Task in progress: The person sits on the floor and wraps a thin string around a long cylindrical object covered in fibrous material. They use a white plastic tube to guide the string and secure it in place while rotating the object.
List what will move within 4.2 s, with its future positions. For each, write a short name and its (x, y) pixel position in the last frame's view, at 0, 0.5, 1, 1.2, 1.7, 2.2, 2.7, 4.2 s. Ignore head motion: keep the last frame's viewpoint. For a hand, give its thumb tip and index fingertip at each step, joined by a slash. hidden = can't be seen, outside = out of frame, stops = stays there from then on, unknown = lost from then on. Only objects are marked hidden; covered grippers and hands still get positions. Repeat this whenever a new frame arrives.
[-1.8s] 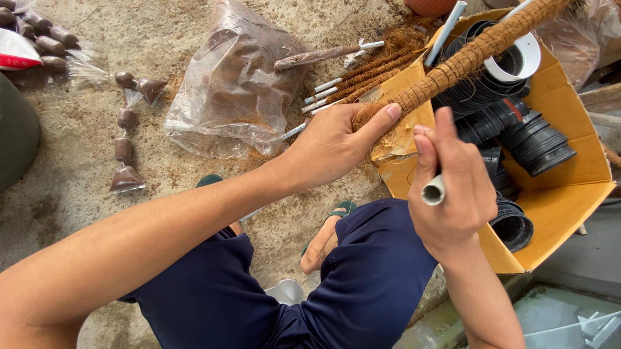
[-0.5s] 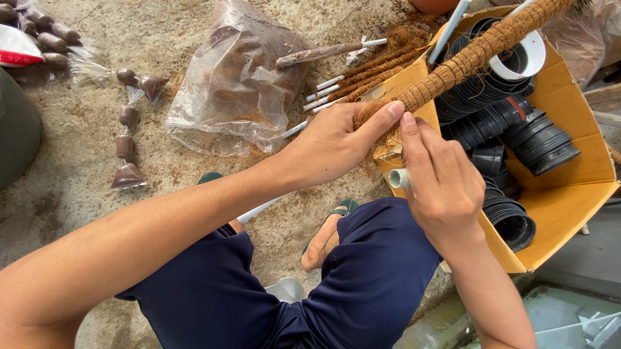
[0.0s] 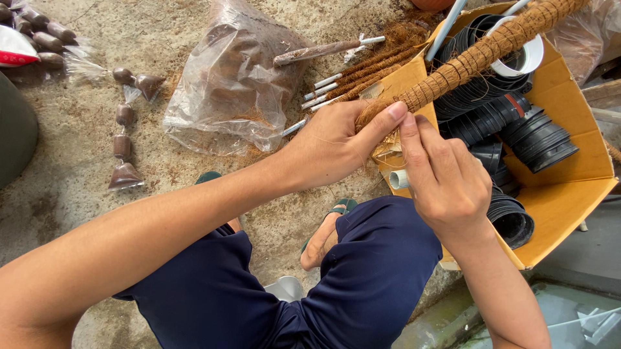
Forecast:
coir-wrapped white pole: (427, 89) (418, 100) (414, 232) (403, 221) (419, 151) (433, 122) (434, 116) (437, 145)
pale plastic tube spool with black string: (404, 179) (423, 160) (458, 134) (485, 142) (470, 228) (428, 216) (436, 211) (454, 206)
left hand: (402, 110)/(397, 128) (385, 120)/(384, 145) (372, 228)/(350, 200) (368, 222)/(350, 191) (383, 170)/(357, 144) (397, 148)/(366, 142) (400, 142)/(385, 151) (404, 168)/(378, 162)
right hand: (418, 137)/(411, 112) (408, 137)/(398, 153) (420, 111)/(448, 146) (442, 105)/(461, 147) (432, 206)/(428, 230) (402, 197)/(419, 173) (410, 171)/(416, 151) (412, 174)/(418, 174)

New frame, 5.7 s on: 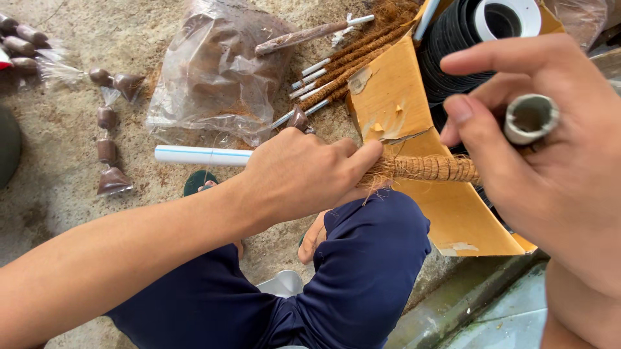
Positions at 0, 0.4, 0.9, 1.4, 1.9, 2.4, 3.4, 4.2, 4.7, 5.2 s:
coir-wrapped white pole: (417, 168) (415, 171) (406, 160) (415, 136) (419, 134) (419, 247) (426, 121) (435, 170) (436, 253) (414, 162)
pale plastic tube spool with black string: (527, 124) (511, 124) (456, 185) (477, 244) (443, 209) (470, 168) (454, 206) (432, 151) (463, 176) (433, 192)
left hand: (369, 194)/(358, 150) (369, 196)/(358, 146) (376, 191)/(373, 144) (378, 167)/(365, 132) (383, 167)/(372, 141) (370, 244)/(370, 211) (395, 153)/(387, 124) (404, 201)/(406, 167) (378, 238)/(393, 217) (376, 197)/(363, 159)
right hand: (483, 103)/(494, 68) (458, 110)/(465, 73) (416, 184)/(424, 158) (427, 231)/(437, 211) (403, 206)/(408, 194) (434, 177)/(428, 172) (422, 193)/(446, 190) (419, 183)/(398, 169) (439, 181)/(448, 197) (408, 192)/(413, 190)

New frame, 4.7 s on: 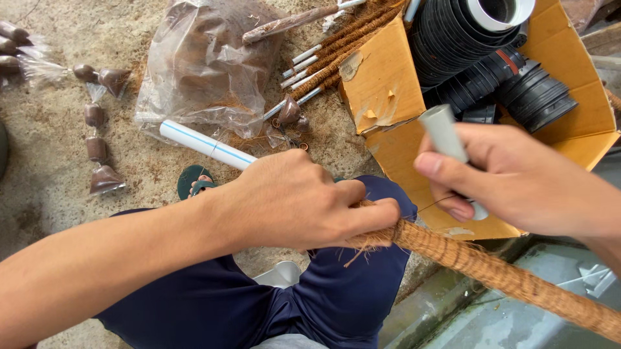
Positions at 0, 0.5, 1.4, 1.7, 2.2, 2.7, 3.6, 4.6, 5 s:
coir-wrapped white pole: (427, 242) (405, 150) (418, 114) (417, 127) (430, 157) (434, 159) (433, 139) (431, 123) (426, 118)
pale plastic tube spool with black string: (456, 163) (425, 180) (415, 182) (430, 192) (451, 186) (459, 182) (471, 184) (474, 162) (455, 154)
left hand: (369, 228)/(384, 207) (367, 187)/(353, 149) (375, 145)/(382, 138) (373, 151)/(383, 151) (389, 168)/(405, 173) (389, 128)/(390, 42) (388, 184)/(362, 175) (378, 166)/(384, 161) (372, 163)/(387, 138)
right hand: (432, 169)/(441, 185) (399, 181)/(404, 179) (381, 175)/(388, 165) (395, 180)/(412, 174) (410, 184)/(427, 144) (416, 183)/(422, 146) (440, 166)/(441, 154) (431, 147)/(427, 126) (414, 145)/(412, 128)

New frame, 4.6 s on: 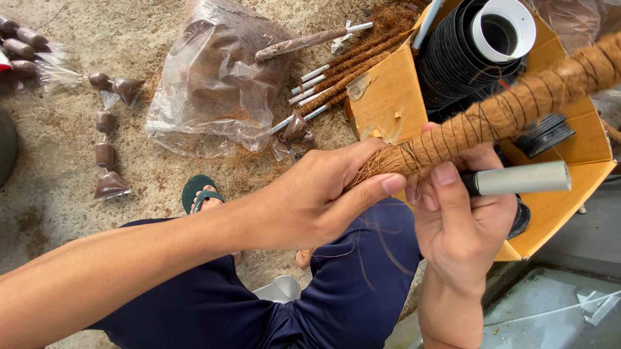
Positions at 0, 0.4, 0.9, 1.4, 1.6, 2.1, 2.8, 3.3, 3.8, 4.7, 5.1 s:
coir-wrapped white pole: (441, 143) (436, 138) (443, 149) (445, 142) (439, 143) (425, 122) (428, 124) (429, 135) (432, 139) (440, 166) (440, 170)
pale plastic tube spool with black string: (482, 182) (463, 174) (474, 190) (474, 176) (468, 179) (447, 162) (451, 171) (453, 160) (479, 196) (484, 215) (483, 215)
left hand: (391, 182)/(395, 178) (384, 179)/(398, 156) (406, 199)/(406, 122) (411, 188)/(407, 119) (410, 189)/(388, 149) (381, 167)/(376, 129) (378, 160)/(384, 143) (390, 175)/(401, 121) (390, 178)/(384, 163) (386, 180)/(404, 225) (381, 182)/(408, 213)
right hand: (440, 167)/(436, 146) (424, 164)/(421, 148) (431, 169)/(434, 154) (437, 165)/(433, 148) (432, 168)/(425, 148) (414, 153)/(417, 165) (405, 161)/(425, 162) (419, 162)/(417, 134) (435, 187)/(452, 187) (438, 212)/(461, 199) (449, 202)/(454, 200)

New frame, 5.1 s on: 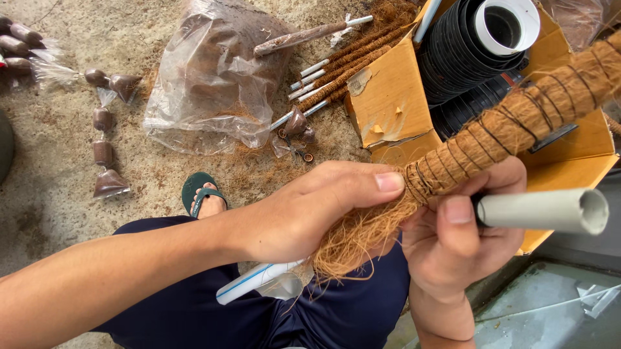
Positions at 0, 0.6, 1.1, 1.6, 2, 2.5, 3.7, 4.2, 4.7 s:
coir-wrapped white pole: (444, 166) (433, 148) (439, 173) (446, 186) (447, 187) (446, 191) (454, 215) stops
pale plastic tube spool with black string: (488, 210) (492, 191) (483, 250) (467, 272) (486, 261) (472, 272) (495, 290) (490, 286) (497, 288)
left hand: (384, 178)/(411, 209) (376, 190)/(393, 220) (376, 207)/(401, 226) (386, 217)/(409, 234) (386, 219)/(391, 256) (390, 221)/(398, 256) (397, 243)/(413, 273) (398, 238)/(424, 253) (396, 236)/(406, 270)
right hand: (453, 198)/(458, 196) (448, 183)/(464, 181) (411, 196)/(444, 189) (409, 230)/(415, 221) (452, 239)/(448, 221) (416, 233)/(432, 216) (430, 254)/(460, 241) (422, 235)/(448, 244) (453, 259)/(459, 241)

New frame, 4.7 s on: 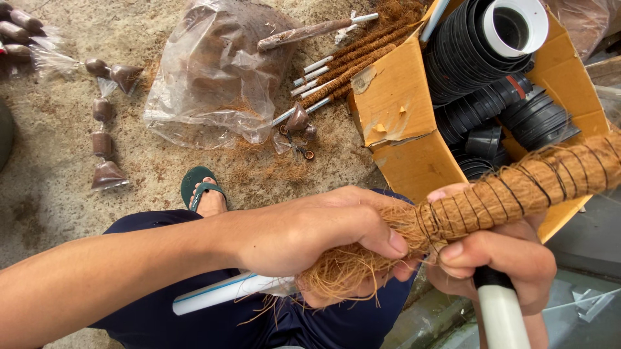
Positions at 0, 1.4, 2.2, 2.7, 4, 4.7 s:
coir-wrapped white pole: (458, 213) (453, 201) (449, 222) (435, 123) (420, 104) (409, 113)
pale plastic tube spool with black string: (496, 291) (527, 299) (547, 234) (454, 160) (460, 135) hidden
left hand: (398, 237)/(406, 271) (418, 243)/(432, 253) (403, 252)/(396, 267) (386, 151)/(400, 149) (373, 131)/(391, 128) (416, 123)/(439, 113)
right hand: (453, 261)/(460, 243) (443, 249)/(478, 243) (420, 223)/(435, 181) (418, 159)/(421, 141) (440, 136)/(431, 121) (468, 156)/(453, 168)

